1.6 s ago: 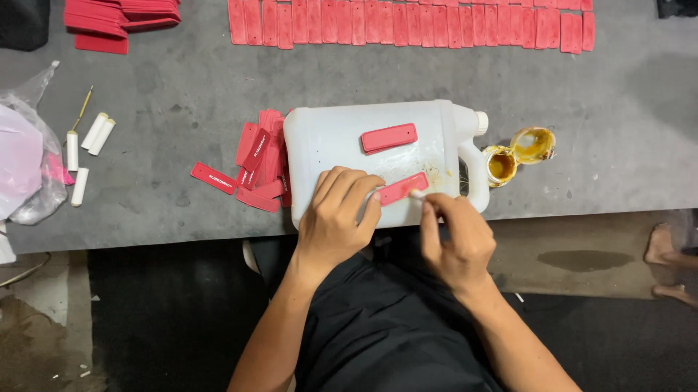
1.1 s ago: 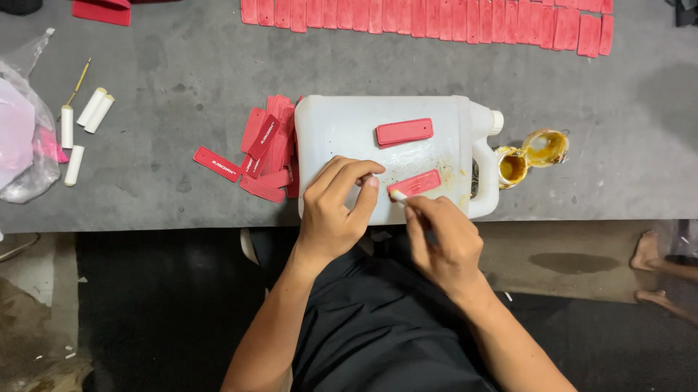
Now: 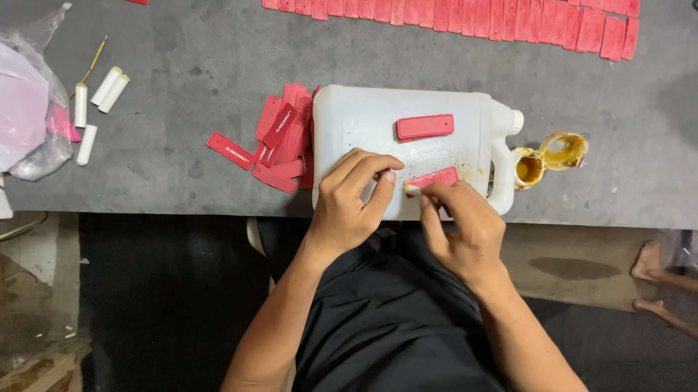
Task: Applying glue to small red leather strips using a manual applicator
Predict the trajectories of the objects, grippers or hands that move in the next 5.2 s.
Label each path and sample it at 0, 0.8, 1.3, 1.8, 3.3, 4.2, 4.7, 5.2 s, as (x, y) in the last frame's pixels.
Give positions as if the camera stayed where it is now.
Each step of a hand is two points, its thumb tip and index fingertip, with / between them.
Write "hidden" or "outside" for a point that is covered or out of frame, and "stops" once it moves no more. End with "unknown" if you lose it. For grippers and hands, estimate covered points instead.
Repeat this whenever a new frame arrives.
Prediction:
white glue applicator stick: (414, 191) (426, 196) (416, 202) (458, 189) (450, 175) (443, 178) (440, 192) (441, 199)
red leather strip: (432, 180) (432, 180) (432, 180) (432, 180) (410, 201) (413, 188) stops
left hand: (390, 166)/(402, 164) (391, 167)/(403, 166) (391, 167)/(403, 166) (395, 168)/(404, 168) (408, 225)/(410, 193) (397, 194)/(401, 180) stops
right hand: (424, 192)/(421, 192) (438, 199)/(432, 202) (429, 210)/(420, 209) (469, 194)/(463, 193) (462, 181)/(456, 179) (454, 178)/(451, 176) (451, 197)/(447, 196) (437, 207)/(431, 208)

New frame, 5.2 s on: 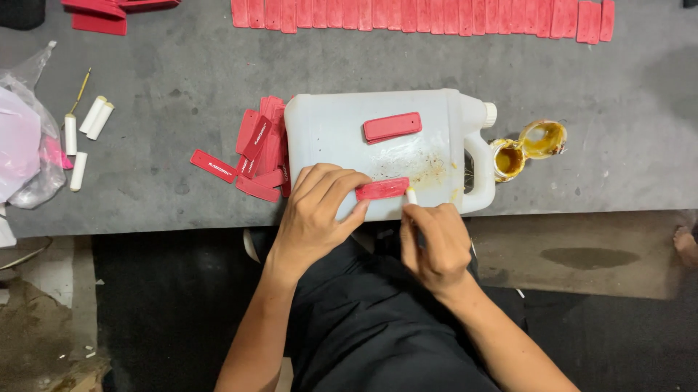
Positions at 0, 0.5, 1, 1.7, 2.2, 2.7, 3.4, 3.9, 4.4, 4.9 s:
white glue applicator stick: (412, 197) (518, 166) (523, 160) (586, 212) (423, 181) (419, 188) (523, 164) (553, 162) (625, 180) (479, 186)
left hand: (368, 196)/(368, 180) (374, 190)/(369, 180) (378, 198)/(368, 184) (364, 193)/(364, 186) (367, 194)/(368, 189) (367, 193)/(368, 188) (369, 197)/(371, 187) (368, 186)/(365, 187) (360, 186)/(363, 186) (331, 176)/(350, 166)
right hand: (409, 206)/(404, 207) (528, 165)/(532, 164) (527, 158)/(533, 157) (610, 218)/(618, 206) (436, 179)/(429, 179) (431, 186)/(426, 186) (531, 164)/(532, 162) (571, 158)/(565, 163) (644, 190)/(648, 183) (496, 186)/(498, 181)

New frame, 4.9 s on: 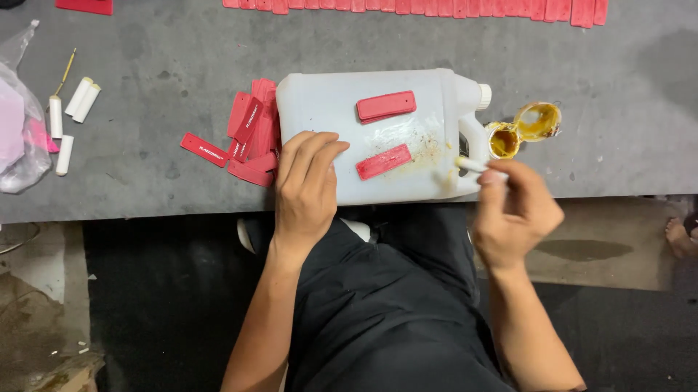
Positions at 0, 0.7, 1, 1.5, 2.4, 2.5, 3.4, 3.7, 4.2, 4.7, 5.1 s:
white glue applicator stick: (474, 167) (397, 170) (370, 181) (408, 150) (389, 167) (406, 152) (412, 156) (410, 156) (369, 176) (361, 171) (373, 182)
right hand: (491, 166)/(493, 162) (405, 177)/(404, 175) (375, 188)/(373, 184) (420, 152)/(418, 151) (404, 170)/(399, 170) (420, 154)/(414, 154) (425, 154)/(420, 156) (422, 157)/(417, 158) (381, 180)/(376, 181) (377, 173)/(370, 178) (387, 187)/(378, 186)

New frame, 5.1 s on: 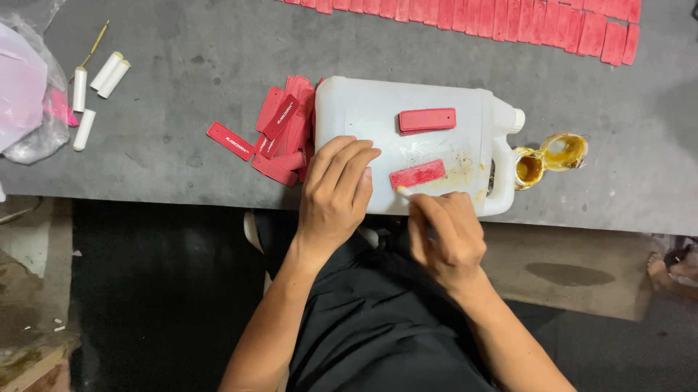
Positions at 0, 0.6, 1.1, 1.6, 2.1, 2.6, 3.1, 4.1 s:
white glue applicator stick: (406, 194) (490, 211) (558, 203) (602, 191) (620, 138) outside outside outside
red leather strip: (418, 174) (418, 174) (426, 178) (557, 161) (691, 10) outside outside outside
left hand: (367, 165)/(378, 150) (401, 193)/(393, 167) (410, 195)/(409, 179) (524, 161)/(537, 137) outside outside outside outside
right hand: (419, 200)/(411, 199) (506, 211)/(502, 209) (578, 209)/(574, 207) (619, 199)/(614, 194) (632, 143)/(630, 140) outside outside outside

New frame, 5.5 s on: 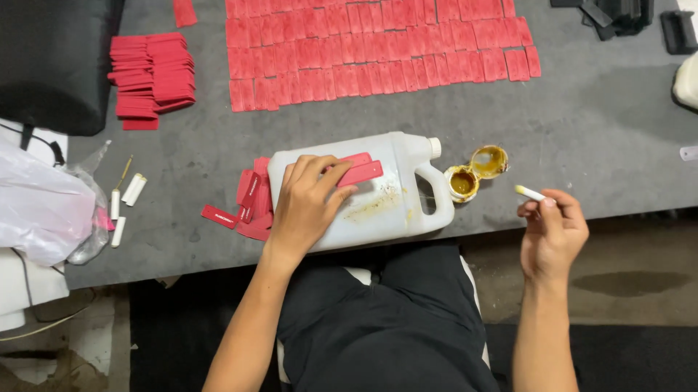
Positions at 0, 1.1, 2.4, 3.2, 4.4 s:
white glue applicator stick: (531, 194) (550, 173) (371, 194) (358, 200) (356, 197)
red leather strip: (360, 173) (369, 195) stops
left hand: (355, 189)/(351, 165) (352, 203)/(348, 194) (351, 205)/(348, 198) (318, 189)/(331, 179) (316, 191)/(328, 181)
right hand: (544, 199)/(544, 195) (574, 178)/(575, 174) (379, 197)/(376, 191) (366, 204)/(360, 202) (369, 196)/(362, 196)

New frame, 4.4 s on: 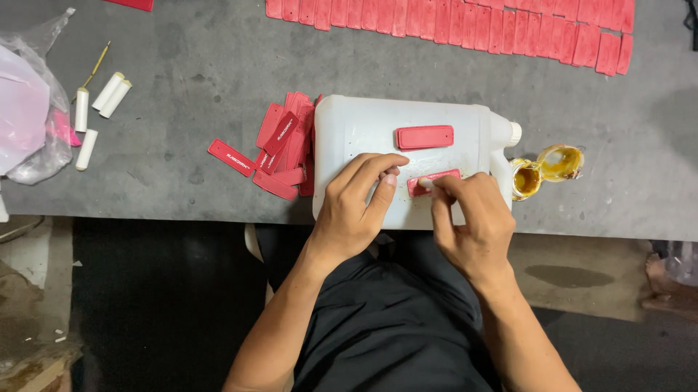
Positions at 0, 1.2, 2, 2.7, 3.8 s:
white glue applicator stick: (426, 184) (426, 194) (458, 174) (460, 184) (472, 185)
left hand: (390, 172)/(406, 161) (392, 171)/(406, 160) (391, 170)/(405, 159) (412, 189)/(419, 172) (406, 181)/(416, 170)
right hand: (442, 186)/(435, 185) (438, 202)/(430, 201) (471, 176)/(467, 176) (471, 186)/(467, 187) (484, 195)/(469, 196)

